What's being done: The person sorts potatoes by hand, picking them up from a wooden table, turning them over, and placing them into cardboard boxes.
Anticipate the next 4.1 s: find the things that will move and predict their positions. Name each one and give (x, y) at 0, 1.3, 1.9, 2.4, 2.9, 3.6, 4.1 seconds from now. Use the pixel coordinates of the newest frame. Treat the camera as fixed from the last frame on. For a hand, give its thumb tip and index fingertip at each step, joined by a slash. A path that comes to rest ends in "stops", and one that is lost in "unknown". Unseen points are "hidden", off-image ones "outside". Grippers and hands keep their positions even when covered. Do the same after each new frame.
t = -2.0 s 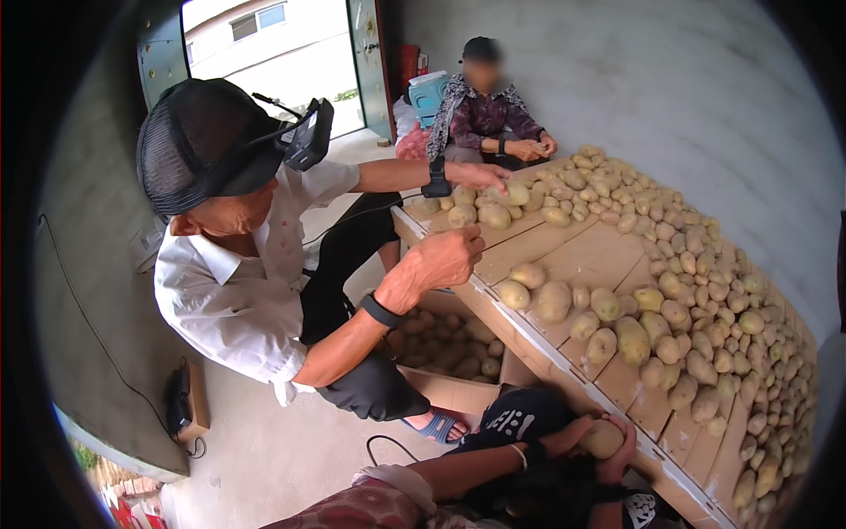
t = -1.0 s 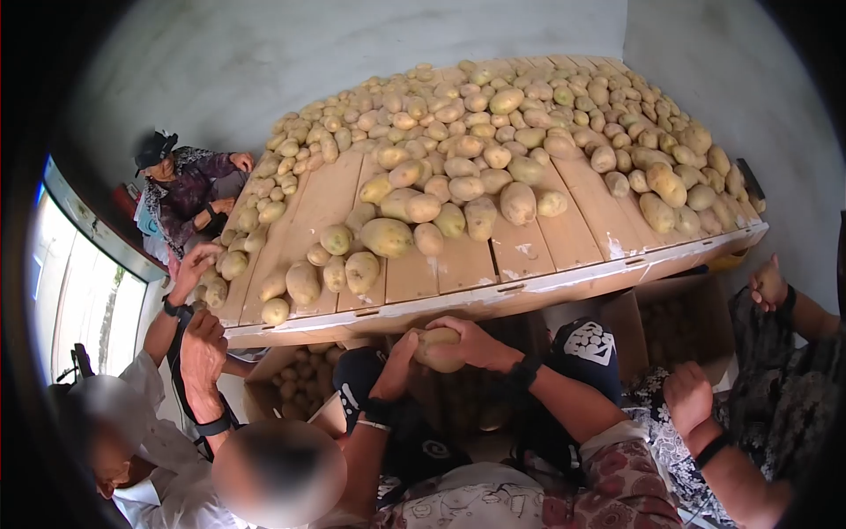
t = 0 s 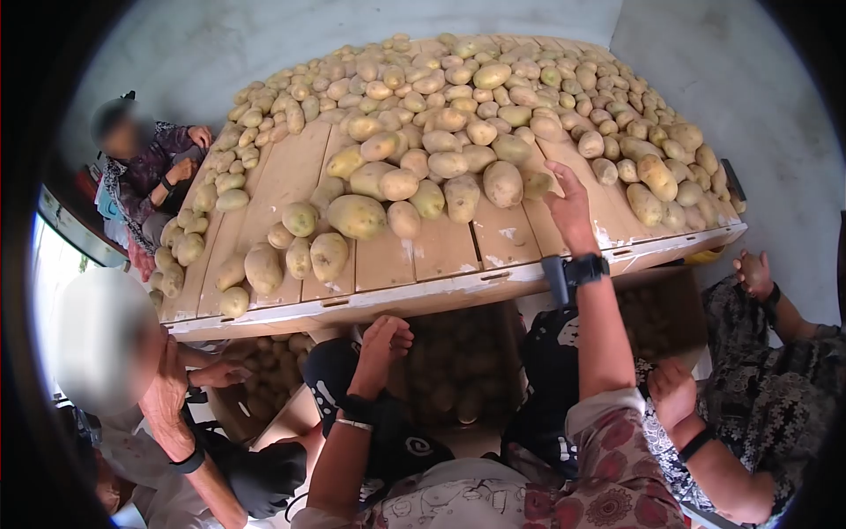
pale yellow oval potato: (535, 183) hidden hidden (411, 339) (420, 180) (400, 261) (411, 251)
left hand: (391, 319)/(404, 327) (397, 328)/(432, 337) (395, 335)/(408, 322) (407, 344)/(424, 337) (352, 179)/(401, 180) (398, 271)/(369, 247) (400, 273)/(381, 238)
right hand: (542, 191)/(545, 165) (406, 314)/(400, 313) (382, 344)/(370, 328) (391, 320)/(383, 320) (448, 256)/(435, 262) (433, 252)/(422, 261) (399, 213)/(400, 188)

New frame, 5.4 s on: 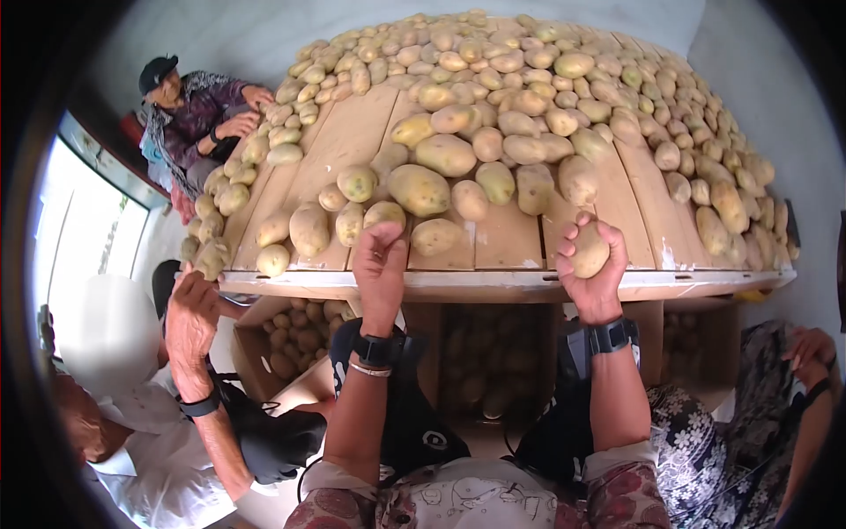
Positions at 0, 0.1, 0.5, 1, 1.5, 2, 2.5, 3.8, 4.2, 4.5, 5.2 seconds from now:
rounded pinkish tan potato: (590, 249) (606, 249) (581, 240) (507, 232) (513, 233) (511, 236) (511, 234) (496, 230) hidden hidden hidden
left hand: (400, 243)/(397, 226) (401, 245)/(394, 227) (443, 247)/(438, 245) (426, 262)/(424, 254) (408, 273)/(406, 270) (418, 276)/(413, 272) (417, 274)/(412, 270) (487, 262)/(496, 236) (481, 267)/(484, 230) (476, 262)/(478, 230) (444, 261)/(438, 236)
right hand: (604, 223)/(586, 223) (624, 222)/(605, 220) (600, 211)/(585, 214) (508, 250)/(512, 216) (506, 239)/(519, 214) (505, 248)/(514, 212) (506, 249)/(515, 211) (519, 227)/(519, 212) outside (510, 121)/(512, 92) (584, 225)/(566, 219)

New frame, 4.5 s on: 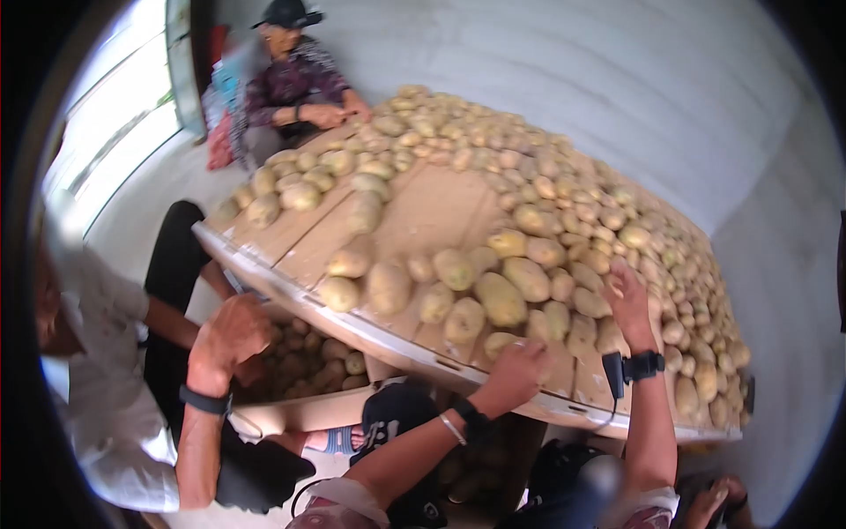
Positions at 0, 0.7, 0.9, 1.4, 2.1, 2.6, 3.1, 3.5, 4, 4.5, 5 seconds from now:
small oblong tan potato: hidden (611, 394) (609, 431) (597, 420) stops
left hand: (536, 383)/(551, 360) (526, 377)/(532, 358) (497, 381)/(498, 376) (468, 382)/(473, 377) (482, 404)/(489, 401) (479, 403)/(475, 415) (480, 407)/(483, 415) (483, 403)/(484, 412) stops
right hand: (604, 288)/(613, 265) (628, 382)/(615, 373) (633, 414)/(614, 408) (610, 409)/(604, 402) (620, 406)/(606, 399) stops

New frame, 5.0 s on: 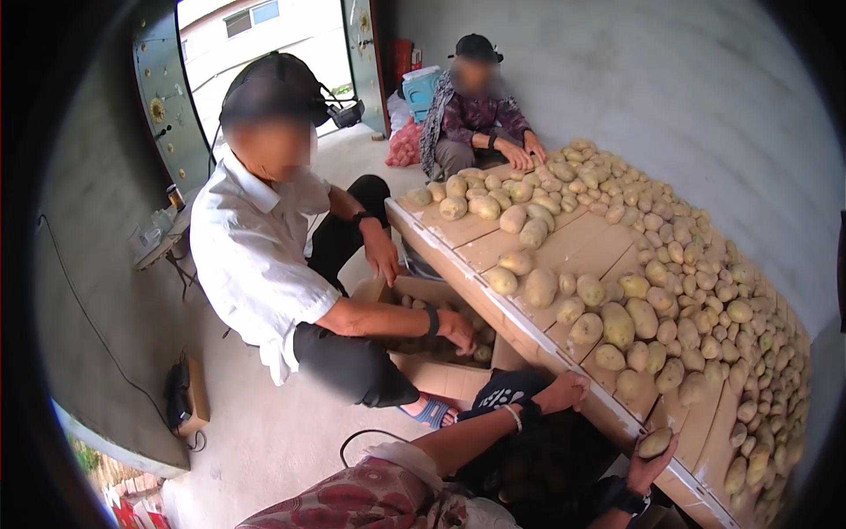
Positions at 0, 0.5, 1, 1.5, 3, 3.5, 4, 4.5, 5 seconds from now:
pale yellow oval potato: (609, 357) (609, 357) (609, 357) (609, 357) (616, 364) (622, 355) (608, 376) (595, 418) (572, 435)
rounded pinkish tan potato: (629, 385) (629, 385) (629, 385) (629, 385) (674, 396) (663, 396) (668, 397) (679, 408) (684, 409)
small oblong tan potato: (653, 443) (649, 451) (613, 449) hidden hidden hidden hidden hidden hidden
left hand: (579, 395)/(579, 400) (580, 381)/(577, 383) (569, 362)/(570, 368) (580, 367)/(578, 378) (608, 374)/(625, 354) (619, 340)/(628, 362) (607, 359)/(617, 372) (599, 419)/(609, 410) (581, 430)/(589, 428)
right hand: (679, 435)/(671, 429) (673, 435)/(664, 434) (670, 437)/(656, 434) (636, 417)/(630, 416) (696, 382)/(687, 377) (687, 385)/(680, 379) (689, 381)/(683, 380) (700, 394)/(694, 391) (702, 399)/(699, 392)

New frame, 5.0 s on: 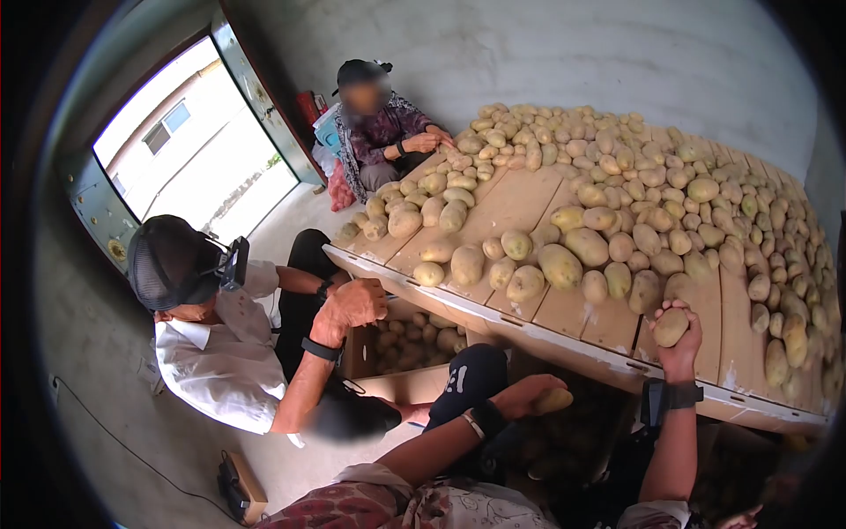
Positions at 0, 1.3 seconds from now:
pale yellow oval potato: (551, 401) (559, 455)

